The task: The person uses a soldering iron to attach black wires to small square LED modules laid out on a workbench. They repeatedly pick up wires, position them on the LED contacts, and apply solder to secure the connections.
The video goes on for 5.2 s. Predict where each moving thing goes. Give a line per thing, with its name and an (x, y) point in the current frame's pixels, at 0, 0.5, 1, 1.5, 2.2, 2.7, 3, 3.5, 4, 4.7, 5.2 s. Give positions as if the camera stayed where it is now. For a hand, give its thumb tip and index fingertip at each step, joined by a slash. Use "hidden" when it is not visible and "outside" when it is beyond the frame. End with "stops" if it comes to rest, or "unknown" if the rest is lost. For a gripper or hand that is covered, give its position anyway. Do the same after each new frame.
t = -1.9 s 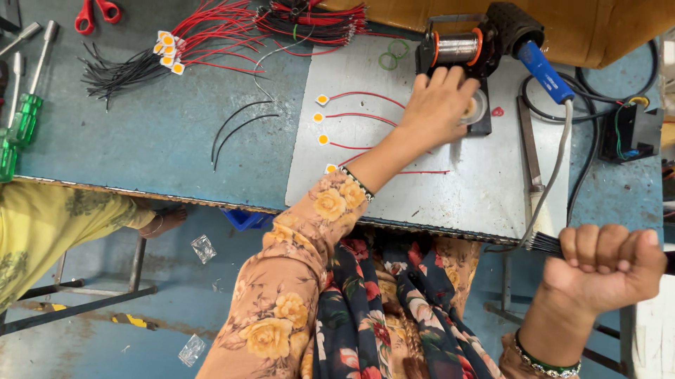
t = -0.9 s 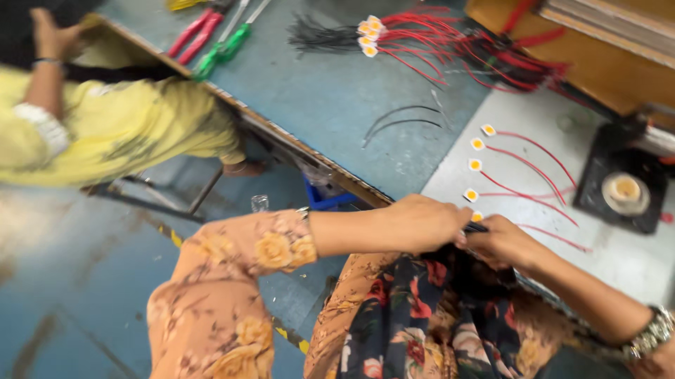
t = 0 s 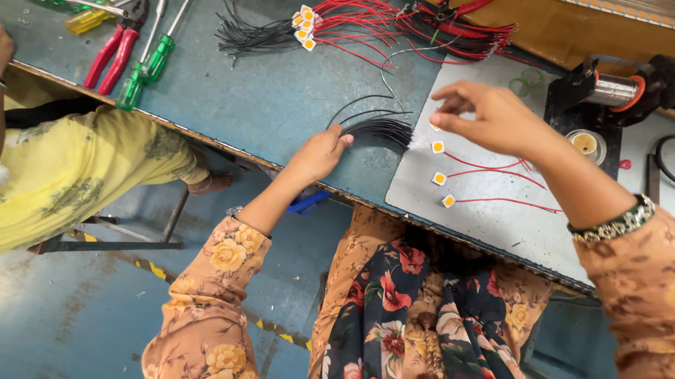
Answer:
blue soldering iron: outside outside outside outside outside hidden hidden hidden (543, 217) (521, 206) (515, 205)
single black wire: (359, 100) (359, 100) (353, 100) (370, 134) (401, 196) (402, 183) (395, 187) (399, 187) (397, 188) stops
left hand: (350, 138)/(337, 139) (337, 143)/(322, 127) (355, 108)/(353, 91) (362, 61)/(358, 55) (411, 195)/(408, 189) (414, 186)/(418, 179) (417, 190)/(420, 185) (422, 192)/(424, 186) (425, 198)/(431, 190) stops
right hand: (437, 122)/(438, 99) (528, 185)/(526, 168) (560, 220)/(551, 231) (558, 221)/(546, 227) outside (665, 256)/(636, 248) (637, 328)/(611, 320) (637, 303)/(612, 299) (587, 276)/(587, 260) (540, 260)/(551, 252) (531, 258)/(542, 250)

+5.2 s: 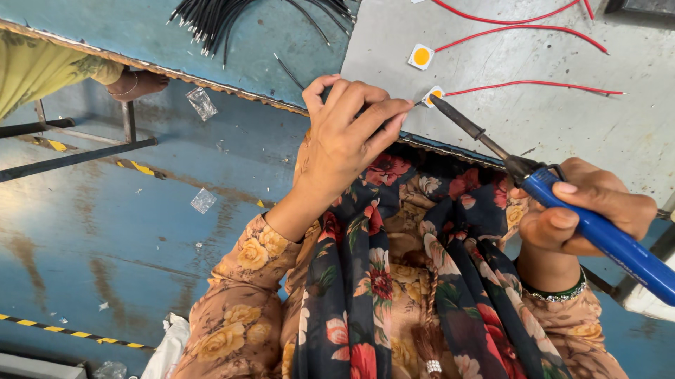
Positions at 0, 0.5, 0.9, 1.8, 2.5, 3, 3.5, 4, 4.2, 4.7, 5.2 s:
blue soldering iron: (551, 189) (544, 185) (537, 175) (529, 179) (493, 199) (497, 206) (473, 213) (483, 211) (469, 213) (523, 197) (636, 158)
single black wire: (346, 106) (335, 109) (331, 110) (321, 113) (294, 114) (289, 114) (287, 116) (284, 115) (283, 115) (287, 113) (292, 113)
square LED module with red wire: (433, 97) (433, 97) (433, 97) (433, 97) (433, 97) (433, 97) (433, 97) (433, 97) (433, 97) (433, 97) (420, 101)
left hand: (402, 115)/(405, 104) (400, 112)/(402, 100) (399, 112)/(400, 100) (395, 113)/(396, 102) (391, 110)/(386, 105) (390, 110)/(386, 106) (389, 111)/(382, 107) stops
right hand: (563, 203)/(587, 179) (561, 201)/(587, 176) (552, 190)/(582, 163) (537, 194)/(570, 161) (463, 179)/(501, 166) (488, 182)/(510, 165) (453, 188)/(485, 171) (468, 182)/(501, 166) (454, 189)/(492, 170) (542, 189)/(557, 167) outside

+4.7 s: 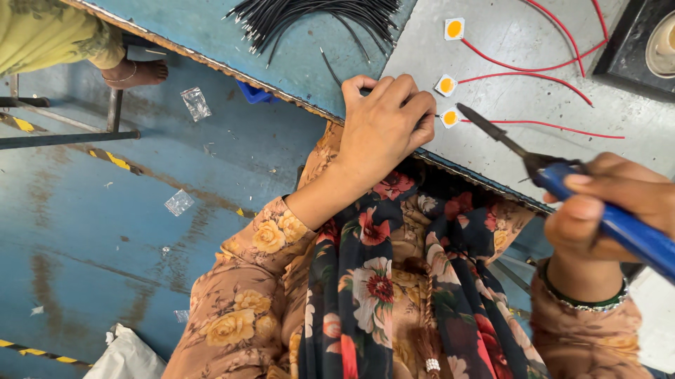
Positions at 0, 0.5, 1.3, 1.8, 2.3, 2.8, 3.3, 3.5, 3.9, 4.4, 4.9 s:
blue soldering iron: (570, 185) (629, 175) (635, 148) (656, 108) (664, 161) (651, 173) (621, 180) (617, 177) (616, 172) (619, 174) (588, 173)
single black wire: (369, 96) (373, 97) (416, 128) stops
single black wire: hidden hidden outside outside (318, 13) (352, 56) (380, 90) (355, 109) (334, 70) (371, 87) (370, 98)
square LED module with red wire: (449, 118) (447, 117) (475, 118) stops
left hand: (430, 116)/(426, 114) (428, 117)/(424, 114) (372, 47)/(376, 18) outside unknown
right hand: (572, 187)/(577, 174) (672, 218)/(665, 186) outside/(636, 216) outside/(646, 209) outside/(644, 211) outside/(629, 216) outside/(658, 188) outside/(655, 184) outside/(649, 180) outside/(649, 179) (615, 188)/(605, 169)

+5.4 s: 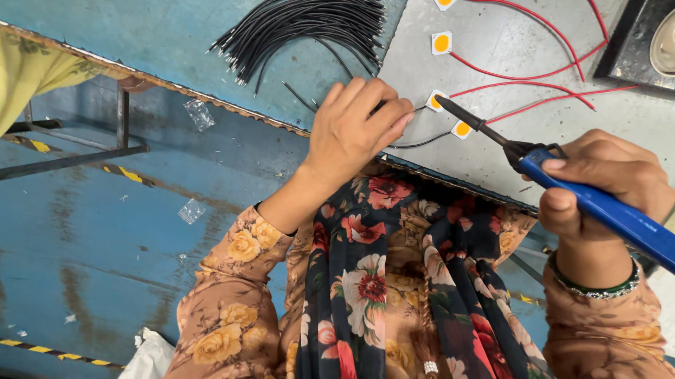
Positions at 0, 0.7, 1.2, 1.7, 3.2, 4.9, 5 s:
blue soldering iron: (554, 174) (546, 177) (539, 172) (532, 189) (561, 186) (628, 175) (629, 175)
square LED module with red wire: (437, 101) (437, 101) (437, 101) (437, 101) (426, 103) (450, 104) (450, 104)
left hand: (407, 116)/(407, 109) (409, 115)/(406, 109) (410, 114)/(403, 110) (408, 115)/(401, 112) (405, 115)/(395, 112) outside outside
right hand: (544, 189)/(553, 165) (524, 184)/(546, 162) (519, 183)/(546, 169) (495, 187)/(521, 170) (565, 202)/(593, 175) outside/(670, 180) outside/(661, 185)

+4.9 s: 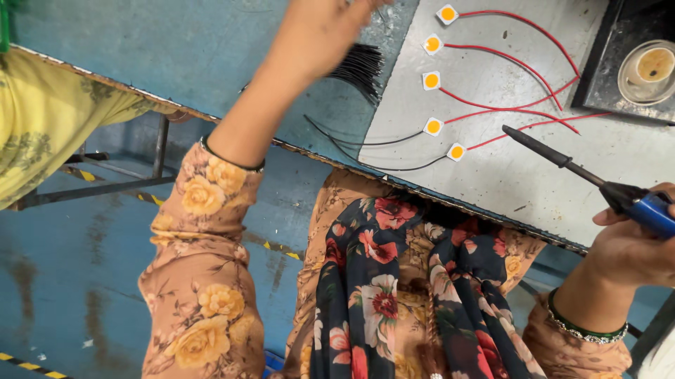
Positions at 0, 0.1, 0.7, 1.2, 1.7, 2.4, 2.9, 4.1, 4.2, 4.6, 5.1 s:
blue soldering iron: (622, 198) (623, 198) (635, 197) (635, 193) (598, 162) (548, 149) (542, 146) (542, 148) (539, 150) (529, 149) (520, 157)
single black wire: hidden hidden (385, 49) (365, 55) (390, 67) (396, 75) (395, 73) (389, 73) stops
left hand: (358, 1)/(360, 3) (393, 22)/(392, 15) (405, 51)/(408, 41) (396, 63)/(398, 52) (416, 85)/(427, 76) (410, 90)/(419, 88) stops
right hand: outside/(664, 203) outside/(654, 207) outside/(657, 209) outside/(658, 210) (666, 198)/(634, 170) (557, 149)/(565, 137) (547, 145)/(556, 138) (545, 145)/(566, 133) (540, 146)/(562, 137) (525, 144)/(555, 137) (505, 138)/(535, 133)

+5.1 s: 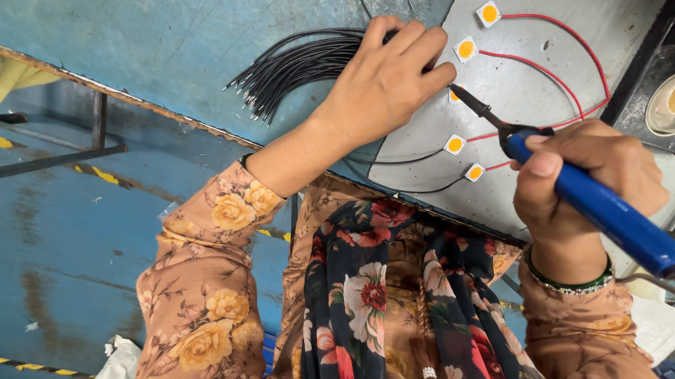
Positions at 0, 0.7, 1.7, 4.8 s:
blue soldering iron: (554, 171) (555, 172) (655, 144) hidden
left hand: (428, 79)/(435, 76) (428, 79)/(434, 76) (425, 74)/(436, 70) outside
right hand: (544, 151)/(569, 144) (532, 147)/(562, 143) outside/(640, 182) unknown

